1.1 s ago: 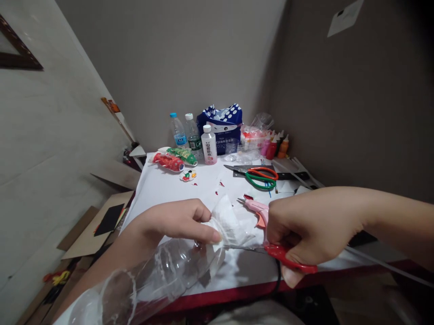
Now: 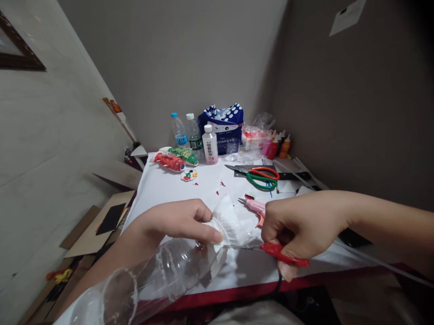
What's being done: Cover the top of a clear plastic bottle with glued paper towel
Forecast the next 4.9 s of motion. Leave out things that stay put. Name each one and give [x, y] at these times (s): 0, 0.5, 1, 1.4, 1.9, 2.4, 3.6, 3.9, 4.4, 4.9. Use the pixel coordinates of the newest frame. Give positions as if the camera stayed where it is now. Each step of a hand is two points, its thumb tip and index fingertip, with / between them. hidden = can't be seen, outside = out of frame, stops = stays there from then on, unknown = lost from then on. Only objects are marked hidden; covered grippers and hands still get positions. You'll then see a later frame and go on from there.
clear plastic bottle with paper towel top: [172, 270] [171, 269] [168, 265] [190, 251] [201, 233] [206, 230] [205, 225] [205, 226] [200, 234] [190, 226]
small red scissors: [264, 248] [263, 247] [274, 259] [246, 256] [233, 233] [230, 234] [234, 232] [247, 216] [244, 210] [237, 224]
left hand: [217, 239]/[204, 238] [218, 240]/[204, 237] [213, 230]/[201, 239] [217, 192]/[213, 210] [214, 188]/[210, 201] [213, 194]/[217, 184] [210, 195]/[210, 185] [206, 192]/[206, 189] [197, 179]/[211, 187] [189, 170]/[203, 174]
right hand: [288, 267]/[298, 263] [287, 262]/[289, 273] [293, 271]/[300, 278] [248, 302]/[268, 312] [223, 237]/[244, 280] [225, 248]/[234, 295] [232, 241]/[242, 294] [246, 220]/[243, 268] [243, 223]/[256, 231] [253, 203]/[251, 208]

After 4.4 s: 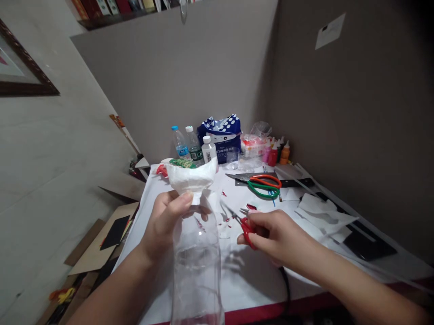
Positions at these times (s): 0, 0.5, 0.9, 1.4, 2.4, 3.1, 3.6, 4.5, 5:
clear plastic bottle with paper towel top: [197, 253] [187, 244] [199, 244] [202, 254] [194, 252] [201, 257] [206, 258] [210, 256] [213, 255]
small red scissors: [243, 224] [237, 239] stops
left hand: [193, 195]/[208, 203] [186, 187]/[199, 190] [200, 191]/[212, 205] [205, 206]/[219, 217] [205, 194]/[219, 205] [215, 211]/[218, 217] [222, 213]/[225, 208] [216, 219]/[228, 206] [221, 219]/[230, 207]
right hand: [244, 237]/[257, 245] [254, 214]/[252, 220] [258, 228]/[251, 224] [225, 204]/[233, 214] [230, 201]/[241, 214] [228, 212]/[236, 222] [237, 215]/[250, 225] [223, 222]/[236, 230] [226, 217]/[221, 219]

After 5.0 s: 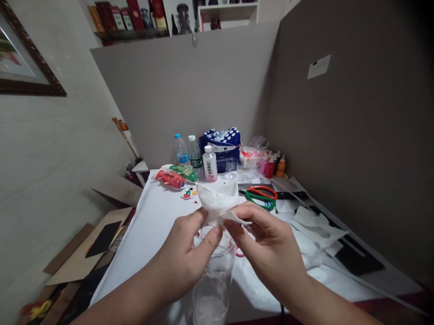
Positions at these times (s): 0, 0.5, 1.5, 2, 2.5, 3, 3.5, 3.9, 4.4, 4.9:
clear plastic bottle with paper towel top: [216, 259] [216, 259] [240, 254] [216, 254] [220, 256] [222, 257] stops
left hand: [224, 225]/[231, 214] [221, 231]/[229, 216] [227, 211]/[238, 201] [225, 207]/[230, 199] [232, 218]/[234, 220] [231, 218]/[232, 227] [233, 221]/[232, 223] [233, 221]/[233, 219] [232, 220]/[233, 216] [233, 225]/[234, 218]
right hand: [228, 223]/[224, 225] [217, 261]/[223, 223] [248, 221]/[229, 199] [224, 212]/[222, 207] [233, 205]/[238, 210] [232, 208]/[238, 213] [227, 208]/[233, 215] [234, 208]/[243, 216] [232, 216]/[231, 210] [236, 212]/[242, 223]

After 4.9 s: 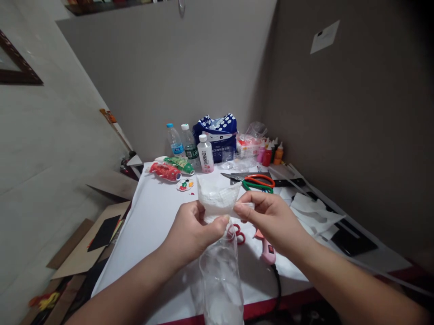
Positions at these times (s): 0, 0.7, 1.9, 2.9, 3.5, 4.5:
clear plastic bottle with paper towel top: [220, 253] [221, 246] [220, 246] [222, 247] [197, 233] [196, 227]
pink hot glue gun: [267, 242] [267, 242] [267, 242] [267, 242] [267, 242] [273, 223]
white paper towel scraps: [311, 216] [311, 216] [311, 216] [311, 216] [321, 217] [341, 209]
left hand: [230, 217]/[231, 210] [217, 204]/[227, 198] [220, 198]/[222, 208] [216, 204]/[222, 196] [189, 183]/[197, 182] [190, 184]/[192, 179]
right hand: [232, 204]/[238, 214] [226, 201]/[229, 209] [215, 199]/[222, 200] [246, 189]/[249, 194] [288, 251]/[280, 252] [263, 243]/[264, 233]

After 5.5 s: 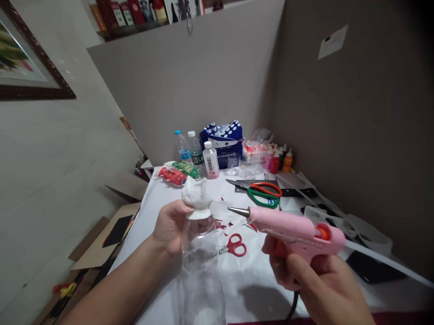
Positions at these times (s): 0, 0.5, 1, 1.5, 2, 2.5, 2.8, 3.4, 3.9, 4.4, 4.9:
clear plastic bottle with paper towel top: [201, 255] [203, 259] [207, 264] [210, 256] [213, 249] [211, 246] [210, 247] [207, 245] [205, 245] [207, 246] [208, 249]
pink hot glue gun: [295, 236] [286, 219] [289, 233] [333, 234] [276, 257] [267, 246] [263, 246] [264, 245] [263, 246] [264, 249] [269, 253]
right hand: [280, 246]/[273, 256] [247, 227]/[249, 210] [234, 233]/[234, 228] [282, 235]/[273, 231] [257, 281]/[262, 257] [250, 265]/[258, 250] [245, 258]/[257, 249] [241, 255]/[254, 248] [237, 257]/[257, 253] [242, 264]/[261, 257] [242, 262]/[264, 260]

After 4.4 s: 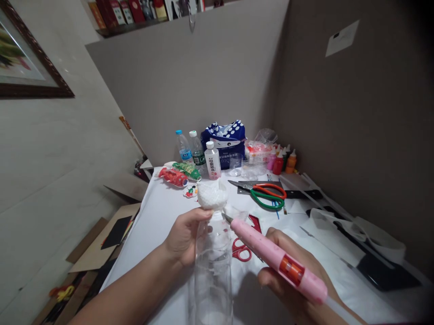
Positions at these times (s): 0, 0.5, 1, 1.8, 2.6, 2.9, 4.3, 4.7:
clear plastic bottle with paper towel top: [214, 254] [215, 256] [213, 254] [218, 267] [220, 278] [219, 277] [219, 271] [217, 268]
pink hot glue gun: [276, 257] [281, 261] [311, 221] [287, 247] stops
left hand: [212, 214]/[224, 208] [214, 214]/[226, 206] [212, 211]/[220, 206] [222, 223]/[237, 215] [230, 240]/[245, 223] [231, 236]/[245, 220] [216, 233]/[236, 230] [215, 233]/[234, 234]
right hand: [255, 276]/[271, 265] [252, 271]/[275, 268] [308, 219]/[291, 235] [240, 220]/[246, 227] [248, 244]/[247, 246] [242, 244]/[241, 247] outside/[226, 238] outside/[228, 238]

